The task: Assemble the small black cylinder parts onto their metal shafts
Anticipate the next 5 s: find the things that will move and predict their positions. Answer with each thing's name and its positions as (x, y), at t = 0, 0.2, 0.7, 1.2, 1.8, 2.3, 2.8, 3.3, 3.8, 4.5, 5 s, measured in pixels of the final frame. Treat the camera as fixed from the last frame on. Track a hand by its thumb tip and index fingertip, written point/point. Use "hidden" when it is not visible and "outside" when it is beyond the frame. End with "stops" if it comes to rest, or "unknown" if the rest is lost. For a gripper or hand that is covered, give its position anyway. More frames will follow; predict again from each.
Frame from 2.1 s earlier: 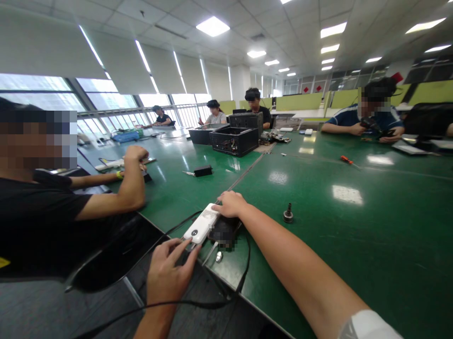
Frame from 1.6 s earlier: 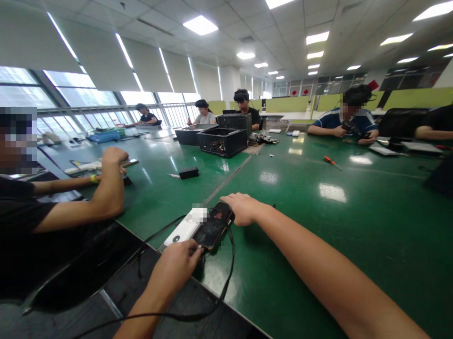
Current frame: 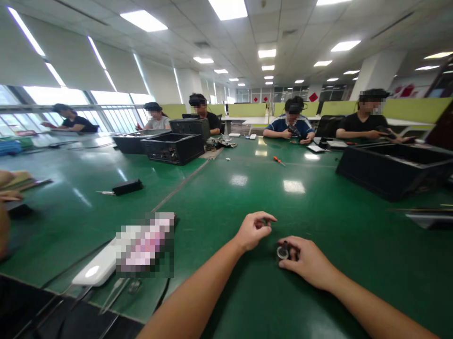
metal shaft with cylindrical head: (283, 252) (290, 252) (286, 242) (285, 243) (272, 232) (276, 236) (282, 243) (275, 230) (207, 201) (214, 206) (214, 206)
small black coiled cylinder: (285, 246) (291, 243) (300, 244) (303, 245) (311, 237) (309, 241) (300, 245) (283, 226) (211, 195) (208, 198) (205, 200)
left hand: (274, 232)/(276, 227) (290, 261)/(293, 238) (291, 251)/(293, 239) (286, 250)/(287, 239) (276, 239)/(277, 229) (279, 246)/(281, 236) (285, 254)/(288, 242) (280, 231)/(282, 224) (212, 199)/(204, 193) (230, 198)/(221, 189) (280, 235)/(281, 242)
right hand: (280, 263)/(276, 249) (294, 268)/(286, 235) (298, 248)/(295, 244) (297, 249)/(294, 246) (306, 241)/(303, 240) (304, 246)/(301, 244) (296, 250)/(294, 248) (288, 246)/(284, 238) (296, 246)/(288, 232) (297, 243)/(290, 233) (296, 246)/(306, 259)

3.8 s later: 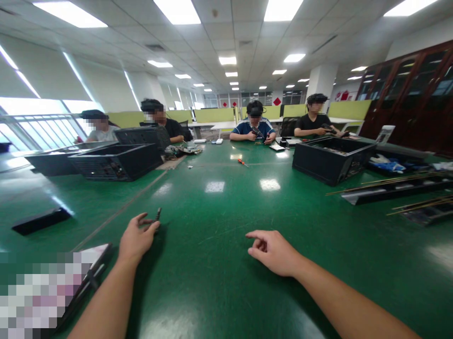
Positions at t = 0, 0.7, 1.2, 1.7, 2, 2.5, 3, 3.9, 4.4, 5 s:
metal shaft with cylindrical head: (154, 223) (150, 231) (150, 231) (150, 231) (153, 225) (242, 246) (225, 242) (176, 238) (154, 236) (154, 236)
small black coiled cylinder: (158, 216) (151, 220) (146, 225) (146, 225) (150, 220) (253, 246) (236, 241) (185, 234) (149, 228) hidden
left hand: (161, 220)/(151, 215) (175, 217)/(162, 207) (233, 245)/(235, 252) (157, 218)/(120, 215) (166, 221)/(162, 217) (244, 253)/(251, 230) (230, 248)/(234, 231) (172, 215)/(160, 205) (248, 242)/(252, 237) (151, 221)/(145, 218)
right hand: (250, 252)/(243, 239) (251, 249)/(246, 240) (250, 252)/(261, 264) (250, 257)/(254, 259) (250, 258)/(253, 259) (252, 262)/(251, 235) (271, 249)/(271, 246) (276, 238)/(274, 236) (248, 243)/(246, 247) (264, 237)/(259, 234)

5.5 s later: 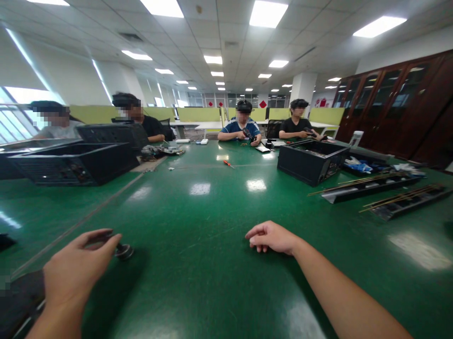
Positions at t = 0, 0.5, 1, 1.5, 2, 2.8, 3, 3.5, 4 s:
metal shaft with cylindrical head: (123, 251) (127, 249) (226, 245) (228, 254) (225, 253) (222, 252) (222, 252) (211, 236) (129, 233)
small black coiled cylinder: hidden (124, 242) (238, 243) (241, 253) (244, 251) (251, 247) (252, 247) (253, 241) (256, 239)
left hand: (118, 236)/(108, 235) (143, 248)/(135, 245) (231, 253)/(234, 237) (232, 260)/(236, 251) (228, 259)/(232, 250) (226, 258)/(230, 248) (226, 258)/(229, 247) (217, 239)/(214, 230) (142, 226)/(131, 229)
right hand: (250, 244)/(245, 240) (250, 246)/(245, 242) (244, 261)/(239, 233) (239, 264)/(238, 254) (241, 258)/(241, 254) (246, 255)/(245, 251) (247, 255)/(246, 251) (251, 249)/(250, 245) (253, 246)/(252, 242)

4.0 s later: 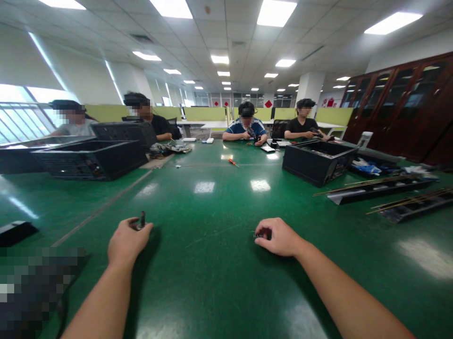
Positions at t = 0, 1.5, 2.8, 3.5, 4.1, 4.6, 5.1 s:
metal shaft with cylindrical head: (140, 225) (134, 236) (159, 226) (235, 264) (234, 258) (230, 256) (229, 254)
small black coiled cylinder: (260, 235) hidden (158, 220) (247, 260) (247, 257) (243, 255) (243, 254)
left hand: (152, 219)/(141, 221) (131, 211)/(117, 207) (172, 228)/(166, 225) (238, 269)/(245, 258) (235, 265)/(241, 252) (231, 263)/(238, 252) (230, 262)/(235, 251)
right hand: (257, 242)/(256, 239) (268, 215)/(266, 216) (262, 225)/(259, 221) (245, 279)/(241, 256) (248, 269)/(243, 259) (250, 266)/(246, 258) (252, 261)/(250, 255)

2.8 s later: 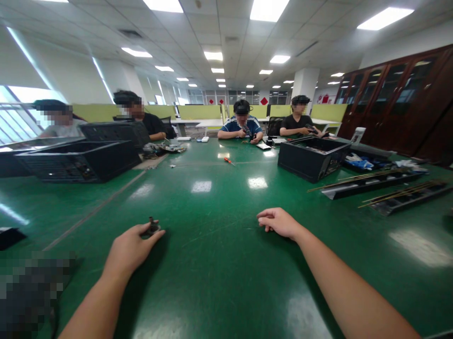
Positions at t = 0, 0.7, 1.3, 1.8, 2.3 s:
metal shaft with cylindrical head: (153, 228) (230, 262) (229, 257) (225, 255) (224, 253)
small black coiled cylinder: (151, 222) (243, 258) (242, 256) (239, 254) (239, 252)
left hand: (167, 229)/(161, 226) (234, 268)/(241, 257) (230, 264)/(237, 251) (227, 261)/(233, 251) (226, 260)/(231, 249)
right hand: (257, 222)/(255, 219) (241, 277)/(237, 255) (243, 267)/(239, 258) (246, 263)/(242, 256) (248, 259)/(246, 253)

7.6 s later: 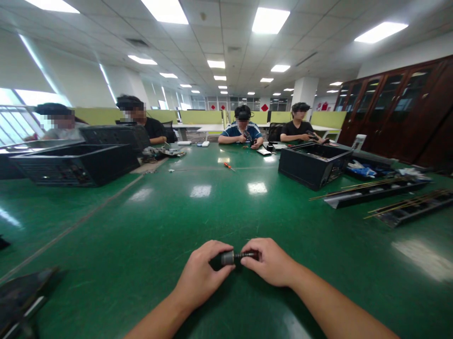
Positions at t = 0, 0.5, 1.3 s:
small black coiled cylinder: (248, 254) (250, 251) (254, 247)
left hand: (230, 264)/(234, 253) (227, 261)/(230, 249) (225, 259)/(228, 246)
right hand: (243, 262)/(241, 260) (245, 257)/(243, 255) (248, 253)/(246, 252)

